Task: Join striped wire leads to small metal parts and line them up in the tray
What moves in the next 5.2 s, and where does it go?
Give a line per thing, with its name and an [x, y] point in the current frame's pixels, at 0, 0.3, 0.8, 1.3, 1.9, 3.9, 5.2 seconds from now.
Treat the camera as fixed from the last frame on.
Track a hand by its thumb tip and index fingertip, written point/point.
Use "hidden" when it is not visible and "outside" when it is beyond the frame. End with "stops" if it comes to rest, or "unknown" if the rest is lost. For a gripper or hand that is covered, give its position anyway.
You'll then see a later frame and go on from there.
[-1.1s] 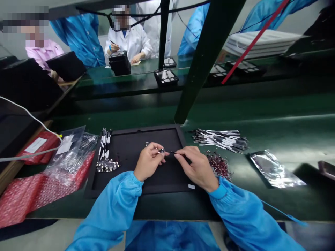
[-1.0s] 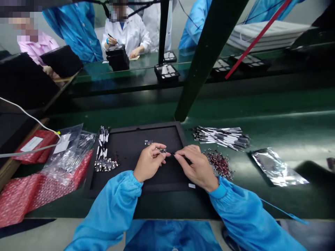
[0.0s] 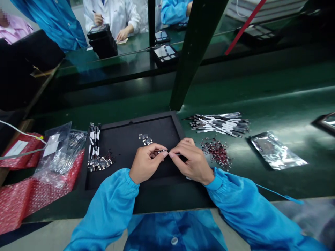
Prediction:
black and white striped lead: [169, 152] [170, 153] [170, 153] [170, 153] [170, 153] hidden [147, 177]
right hand: [172, 153]/[171, 158] [172, 154]/[172, 158] [173, 154]/[173, 158] [173, 155]/[172, 158] [172, 157]/[171, 159] [185, 140]/[186, 131] [220, 128]/[218, 130]

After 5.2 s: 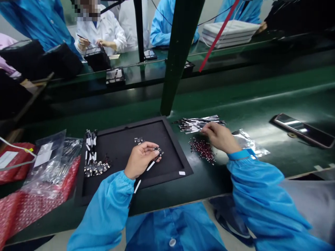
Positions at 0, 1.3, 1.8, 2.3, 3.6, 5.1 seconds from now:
small metal connector board: [159, 151] [146, 146] [153, 148] [153, 152] [159, 150] [160, 151]
black and white striped lead: [144, 175] [159, 156] [149, 136] [147, 136] [147, 131] [152, 135]
left hand: [161, 152]/[158, 148] [146, 140]/[144, 137] [155, 145]/[151, 145] [160, 150]/[162, 151] [162, 151]/[163, 150] [160, 150]/[159, 149]

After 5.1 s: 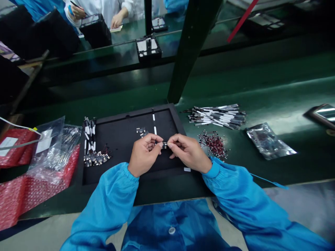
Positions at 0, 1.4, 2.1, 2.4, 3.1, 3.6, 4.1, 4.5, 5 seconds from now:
small metal connector board: [163, 145] [166, 147] [104, 158] [103, 160] hidden hidden hidden hidden hidden
black and white striped lead: [155, 125] [156, 125] [83, 125] [89, 134] hidden hidden hidden hidden hidden
small metal connector board: hidden hidden hidden hidden [145, 134] [145, 132] [151, 133] [155, 137] [154, 140]
black and white striped lead: hidden hidden hidden hidden hidden hidden hidden [208, 115] [182, 130]
left hand: [163, 144]/[162, 142] [167, 145]/[163, 141] [106, 156]/[105, 147] [100, 156]/[96, 146] [140, 136]/[145, 132] [140, 135]/[143, 131] [150, 133]/[151, 126] [155, 135]/[154, 129] [154, 140]/[155, 133]
right hand: [168, 145]/[169, 147] [168, 145]/[170, 148] [166, 146]/[165, 142] [167, 145]/[166, 141] [217, 123]/[214, 124] [219, 129]/[210, 130] [208, 114]/[207, 116] [212, 114]/[210, 116] [191, 132]/[185, 132]

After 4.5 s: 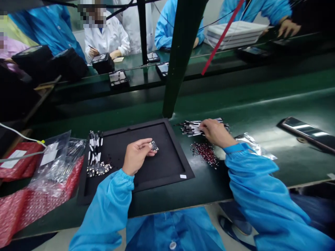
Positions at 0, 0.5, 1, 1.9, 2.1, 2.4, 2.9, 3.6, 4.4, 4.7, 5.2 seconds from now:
small metal connector board: [154, 146] [153, 150] [154, 152] [157, 157] [157, 154] stops
black and white striped lead: [199, 128] [176, 140] [168, 147] [163, 152] [164, 149] [169, 151] [166, 152] stops
left hand: [154, 144]/[152, 140] [153, 149]/[154, 143] [153, 152]/[157, 150] [160, 152]/[159, 156] [160, 154]/[157, 151] [159, 155]/[159, 149] [161, 155]/[161, 151] [162, 154]/[163, 153] [163, 153]/[166, 154] stops
right hand: [202, 127]/[201, 129] [184, 142]/[179, 142] [178, 148]/[169, 146] [167, 154]/[162, 150] [168, 150]/[166, 150] [167, 152]/[165, 152] [167, 153]/[164, 153] [167, 153]/[165, 154] [167, 155]/[164, 154] [167, 155]/[165, 154] [167, 156]/[165, 157]

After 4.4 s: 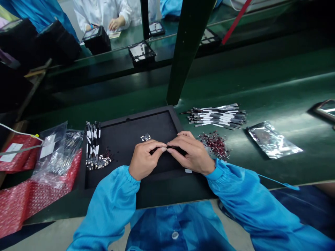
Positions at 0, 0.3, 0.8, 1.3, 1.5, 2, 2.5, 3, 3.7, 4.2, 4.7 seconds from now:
small metal connector board: [159, 148] [159, 147] [157, 148] [158, 148] [161, 146] [164, 148] [157, 142] [150, 136] [151, 138] [158, 149] [155, 155]
black and white striped lead: [168, 146] [168, 146] [168, 147] [168, 147] [169, 146] [170, 147] [170, 150] [176, 122] [144, 123] [153, 126] [160, 136]
left hand: [165, 147]/[169, 148] [166, 148]/[167, 148] [167, 149]/[167, 148] [167, 150]/[166, 150] [167, 149]/[167, 144] [167, 148]/[170, 148] [167, 152]/[174, 152] [156, 140]/[151, 133] [153, 138]/[148, 136] [160, 148]/[163, 148] [167, 155]/[167, 158]
right hand: [170, 149]/[167, 148] [170, 149]/[168, 148] [171, 150]/[168, 151] [170, 150]/[167, 151] [172, 148]/[169, 149] [172, 147]/[170, 149] [174, 149]/[173, 154] [216, 119]/[213, 116] [205, 128]/[206, 130] [173, 145]/[172, 146] [170, 157]/[166, 156]

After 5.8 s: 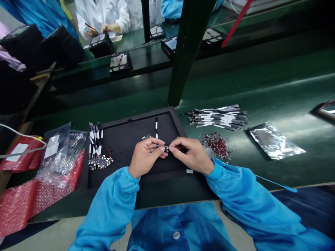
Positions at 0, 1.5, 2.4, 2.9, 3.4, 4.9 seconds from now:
small metal connector board: [164, 148] [166, 149] [166, 152] [166, 151] [167, 151] [160, 154]
left hand: [167, 148]/[164, 145] [169, 148]/[164, 146] [168, 150]/[164, 145] [166, 150]/[166, 146] [167, 150]/[166, 146] [160, 152]/[159, 145]

